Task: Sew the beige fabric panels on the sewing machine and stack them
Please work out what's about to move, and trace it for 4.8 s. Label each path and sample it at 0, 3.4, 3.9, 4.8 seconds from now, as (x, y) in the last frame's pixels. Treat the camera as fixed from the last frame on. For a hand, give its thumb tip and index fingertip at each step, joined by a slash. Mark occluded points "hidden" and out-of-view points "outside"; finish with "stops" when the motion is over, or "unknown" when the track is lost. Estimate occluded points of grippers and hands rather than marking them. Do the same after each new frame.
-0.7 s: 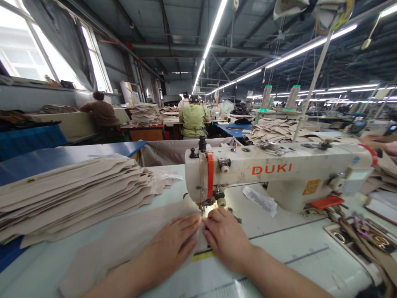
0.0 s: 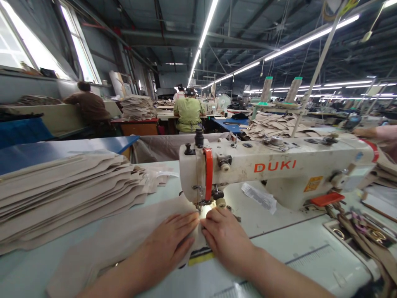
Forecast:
beige fabric panel: (127, 247) (29, 173) stops
beige fabric panel: hidden hidden outside (115, 289)

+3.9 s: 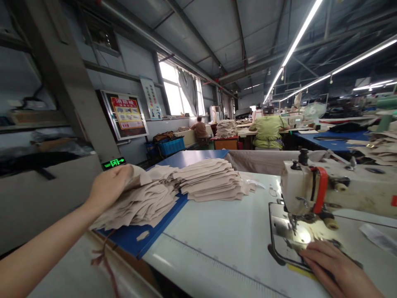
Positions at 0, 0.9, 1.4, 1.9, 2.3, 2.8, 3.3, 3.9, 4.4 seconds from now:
beige fabric panel: (161, 196) (233, 240) (227, 241) (225, 231) (229, 223) (228, 220) (229, 221) (229, 225) (228, 229)
small white label: hidden hidden hidden hidden hidden hidden hidden outside (291, 248)
right hand: (305, 261)/(298, 258) (292, 269)/(282, 262) (309, 246)/(293, 234) (294, 263)/(284, 255) (376, 246)/(365, 247) outside outside outside (295, 243)/(293, 247)

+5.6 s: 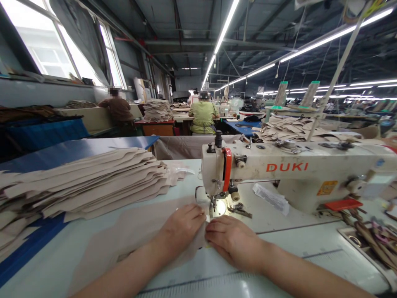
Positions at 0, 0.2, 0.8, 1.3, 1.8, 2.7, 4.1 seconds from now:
beige fabric panel: (143, 244) (143, 243) (145, 242) (145, 241) (144, 241) (153, 229) (156, 223)
small white label: (207, 219) (207, 220) (207, 220) (192, 218) (176, 217) (185, 210) hidden
left hand: (201, 220)/(204, 225) (200, 221)/(202, 228) (198, 221)/(203, 226) (197, 222)/(204, 227) (196, 226)/(206, 224) (207, 226)/(214, 214) (208, 215)/(214, 207)
right hand: (210, 244)/(205, 245) (211, 242)/(205, 243) (212, 242)/(205, 245) (213, 239)/(207, 244) (213, 229)/(209, 229) (216, 221)/(216, 220) (218, 217)/(219, 221)

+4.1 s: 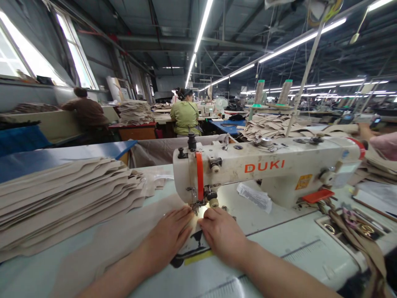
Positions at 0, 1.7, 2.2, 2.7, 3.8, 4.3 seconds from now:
beige fabric panel: (124, 246) (16, 182) (7, 187) stops
left hand: (190, 225)/(197, 214) outside unknown

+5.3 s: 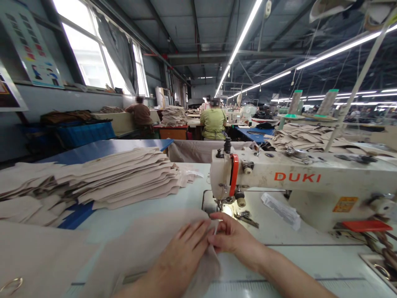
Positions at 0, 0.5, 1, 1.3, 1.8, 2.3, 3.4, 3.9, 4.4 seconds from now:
beige fabric panel: (152, 252) (153, 254) (151, 250) (147, 248) (146, 245) (151, 237) (163, 223) stops
left hand: (199, 247)/(214, 234) (195, 248)/(215, 225) (189, 245)/(209, 234) (187, 246)/(208, 236) (199, 233)/(211, 224) (212, 242)/(216, 216) (209, 236)/(217, 216) stops
right hand: (210, 241)/(210, 219) (213, 237)/(213, 222) (211, 234)/(215, 213) (207, 251)/(209, 214) (214, 247)/(207, 217) (218, 243)/(213, 249) (284, 213)/(282, 214) unknown

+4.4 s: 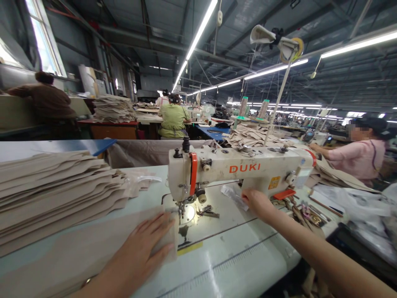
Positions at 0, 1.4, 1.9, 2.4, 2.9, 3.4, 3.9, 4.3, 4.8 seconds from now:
beige fabric panel: (99, 258) (76, 281) (81, 276) (82, 275) (86, 271) stops
small white label: (241, 197) (174, 240) (168, 234) hidden hidden hidden hidden hidden hidden
left hand: (170, 246)/(175, 221) (169, 242)/(175, 243) (160, 234)/(165, 240) (167, 233)/(168, 245) (166, 236)/(171, 242) (167, 235)/(172, 240) (168, 235)/(173, 240) (168, 235)/(173, 241) (166, 241)/(174, 242)
right hand: (243, 198)/(243, 201) (169, 239)/(174, 227) (179, 250)/(172, 256) (174, 266)/(170, 272) (176, 259)/(172, 264) (176, 260)/(173, 266) stops

